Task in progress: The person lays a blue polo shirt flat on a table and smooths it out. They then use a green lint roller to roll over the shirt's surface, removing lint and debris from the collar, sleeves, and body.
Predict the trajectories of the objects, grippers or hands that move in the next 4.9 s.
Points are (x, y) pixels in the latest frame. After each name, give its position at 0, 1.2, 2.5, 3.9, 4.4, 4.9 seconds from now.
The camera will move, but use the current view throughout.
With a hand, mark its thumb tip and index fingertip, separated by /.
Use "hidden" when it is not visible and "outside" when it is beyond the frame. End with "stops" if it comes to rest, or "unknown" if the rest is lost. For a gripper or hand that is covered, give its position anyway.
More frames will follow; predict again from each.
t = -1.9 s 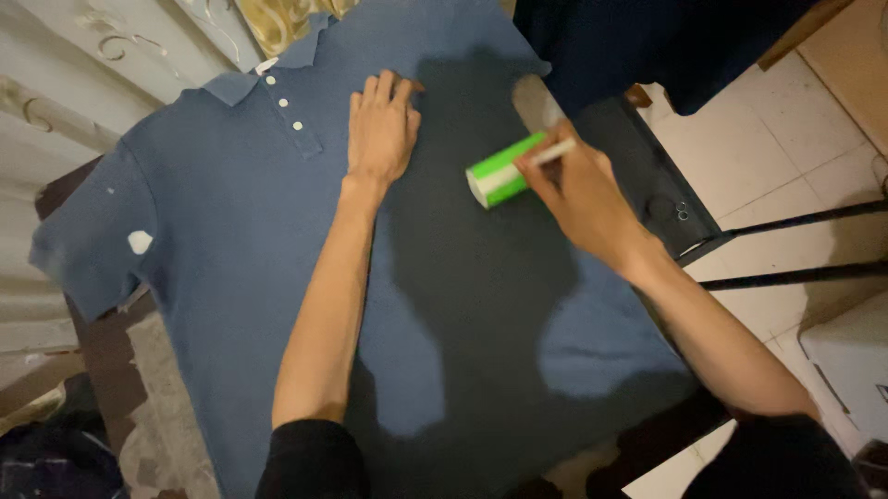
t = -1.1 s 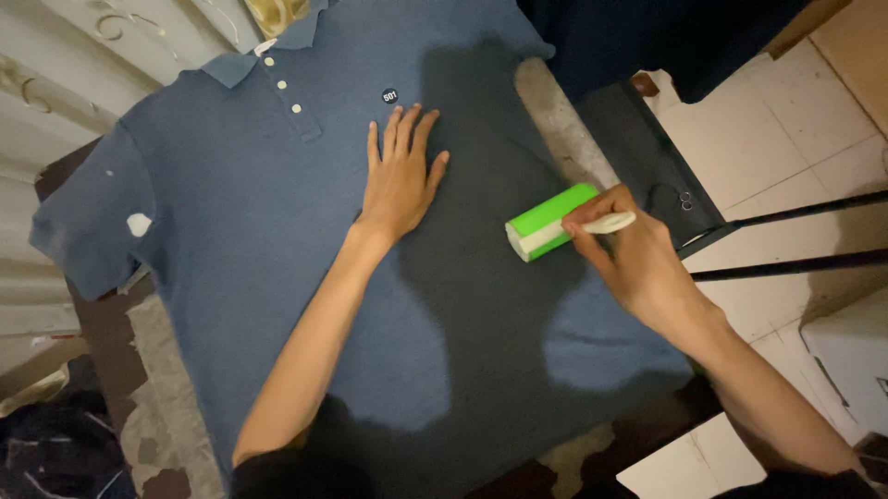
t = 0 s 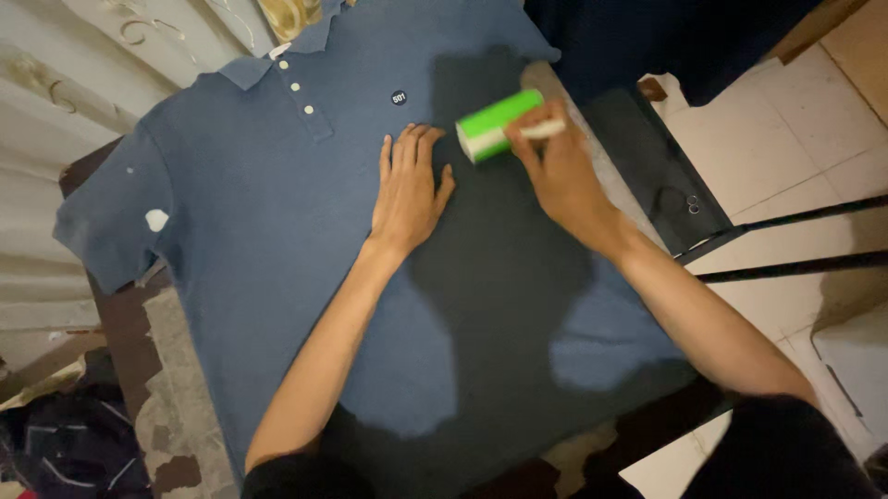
green lint roller with white handle: (504, 128) (502, 116) (495, 90) (571, 222) (521, 118) (574, 230)
left hand: (447, 170)/(437, 131) (446, 176)/(452, 150) (447, 171)/(454, 147) (450, 187)/(461, 164) (482, 219)/(471, 187) (478, 224)/(483, 203)
right hand: (511, 131)/(525, 127) (510, 131)/(521, 122) (502, 102)/(514, 91) (587, 245)/(600, 240) (530, 132)/(541, 125) (589, 247)/(606, 241)

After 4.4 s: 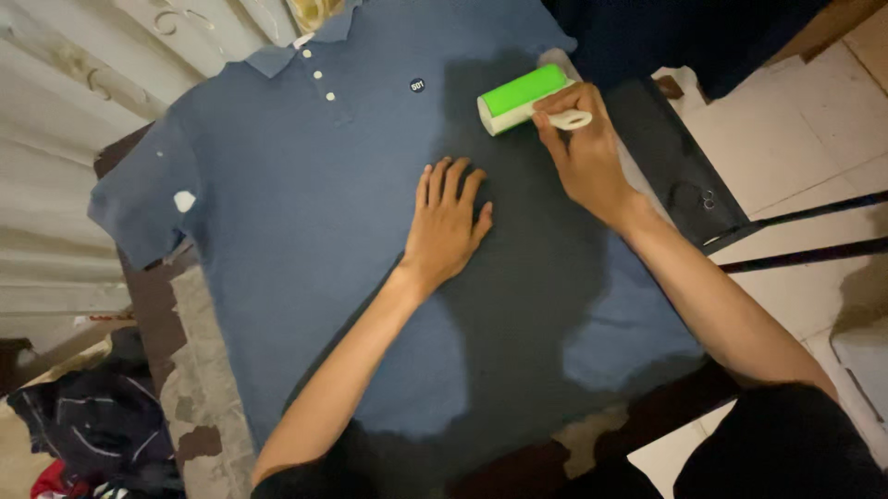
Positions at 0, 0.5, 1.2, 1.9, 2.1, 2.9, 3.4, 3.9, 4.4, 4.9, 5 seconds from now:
green lint roller with white handle: (529, 103) (580, 215) (528, 113) (506, 72) (528, 126) (524, 111) (552, 165) (543, 137) (552, 154) (544, 144) (546, 150)
left hand: (488, 205)/(478, 172) (484, 210)/(489, 189) stops
right hand: (537, 116)/(549, 110) (595, 232)/(612, 226) (541, 127)/(549, 117) (511, 88)/(524, 78) (543, 136)/(556, 130) (536, 123)/(548, 115) (563, 159)/(580, 158) (561, 163)/(570, 158) (562, 167)/(572, 160) (557, 185)/(560, 154) (554, 188)/(564, 166)

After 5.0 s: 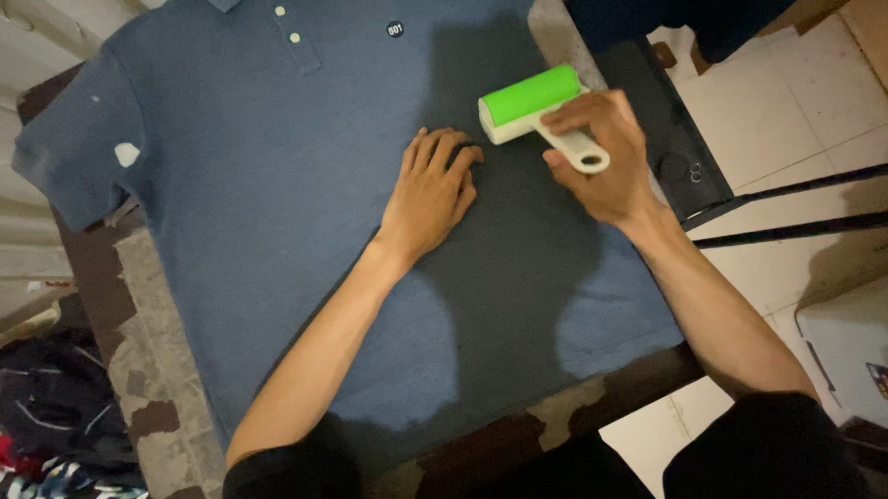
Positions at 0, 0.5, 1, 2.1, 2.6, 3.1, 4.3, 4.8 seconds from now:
green lint roller with white handle: (538, 111) (556, 160) (553, 145) (571, 160) (581, 187) (594, 226) (634, 307) (594, 229)
left hand: (472, 175)/(478, 153) (470, 176)/(478, 153) (472, 178)/(478, 154) (473, 176)/(480, 152) (475, 175)/(481, 150) (482, 201)/(488, 172) (549, 261)/(578, 230) (516, 214)/(537, 183)
right hand: (544, 153)/(556, 129) (567, 164)/(574, 166) (562, 193)/(562, 161) (610, 191)/(601, 171) (609, 222)/(605, 200) (620, 264)/(613, 236) (665, 350)/(652, 326) (620, 277)/(611, 251)

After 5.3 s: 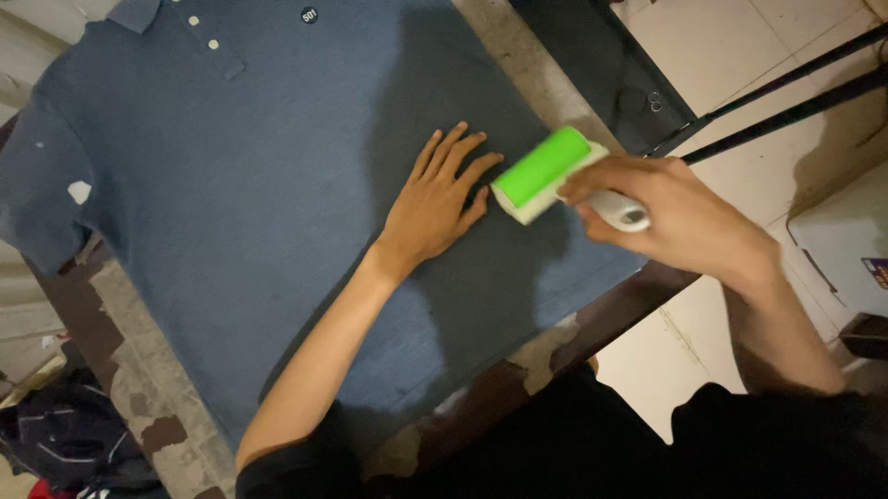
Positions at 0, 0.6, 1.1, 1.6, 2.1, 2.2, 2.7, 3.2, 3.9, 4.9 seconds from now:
green lint roller with white handle: (554, 182) (599, 236) (569, 201) (548, 179) (463, 54) (445, 23) (502, 119) (604, 250) (394, 33) outside
left hand: (488, 192)/(497, 155) (486, 190)/(497, 156) (476, 180)/(489, 142) (452, 172)/(471, 138) (400, 118)/(392, 63) (402, 108)/(389, 57) (413, 123)/(415, 80) (495, 198)/(502, 160) (346, 95)/(337, 48) outside
right hand: (581, 229)/(574, 205) (617, 274)/(614, 248) (597, 240)/(588, 221) (577, 220)/(567, 198) (480, 94)/(477, 72) (456, 65)/(455, 41) (528, 168)/(520, 146) (633, 294)/(623, 269) (419, 33)/(434, 8) outside

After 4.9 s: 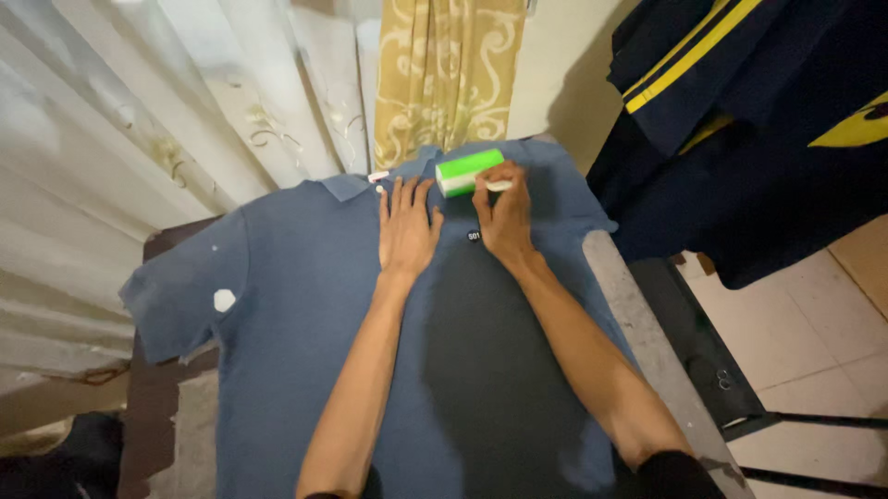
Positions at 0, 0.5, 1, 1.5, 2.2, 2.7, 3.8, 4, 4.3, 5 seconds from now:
green lint roller with white handle: (473, 175) (472, 150) (475, 152) (472, 143) (474, 156) (473, 147) (478, 164) (470, 140) (468, 140) (480, 189)
right hand: (478, 181)/(493, 177) (474, 180)/(487, 171) (478, 179)/(488, 166) (477, 180)/(487, 163) (480, 176)/(489, 166) (475, 176)/(485, 162) (485, 173)/(494, 167) (471, 183)/(479, 162) (469, 187)/(477, 159) (490, 160)/(507, 162)

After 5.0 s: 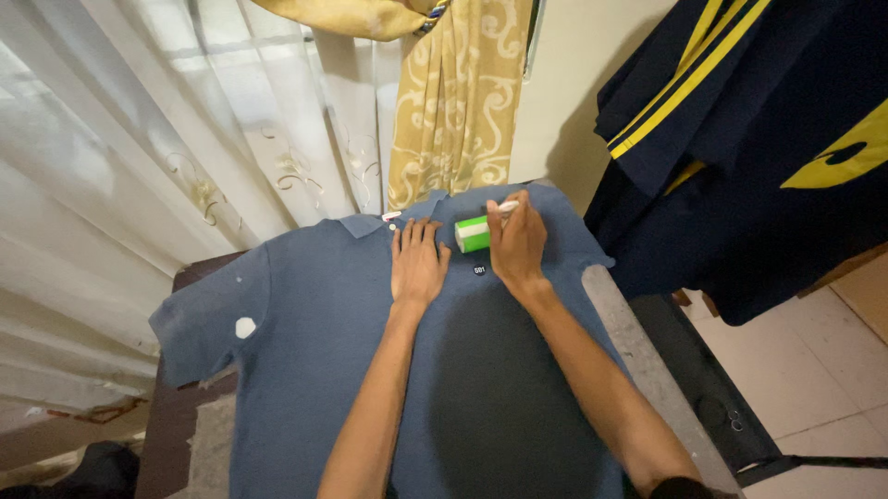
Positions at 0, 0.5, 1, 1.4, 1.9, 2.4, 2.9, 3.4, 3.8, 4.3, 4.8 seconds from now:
green lint roller with white handle: (483, 230) (478, 189) (485, 201) (481, 190) (475, 187) (478, 189) (484, 222) (485, 235) (471, 185) (482, 218) (480, 209)
right hand: (491, 204)/(507, 205) (476, 226)/(487, 213) (492, 219)/(497, 214) (489, 219)/(494, 212) (482, 224)/(490, 211) (483, 221)/(490, 210) (496, 212)/(507, 213) (495, 213)/(507, 212) (477, 226)/(485, 212) (492, 214)/(500, 218) (484, 219)/(491, 215)

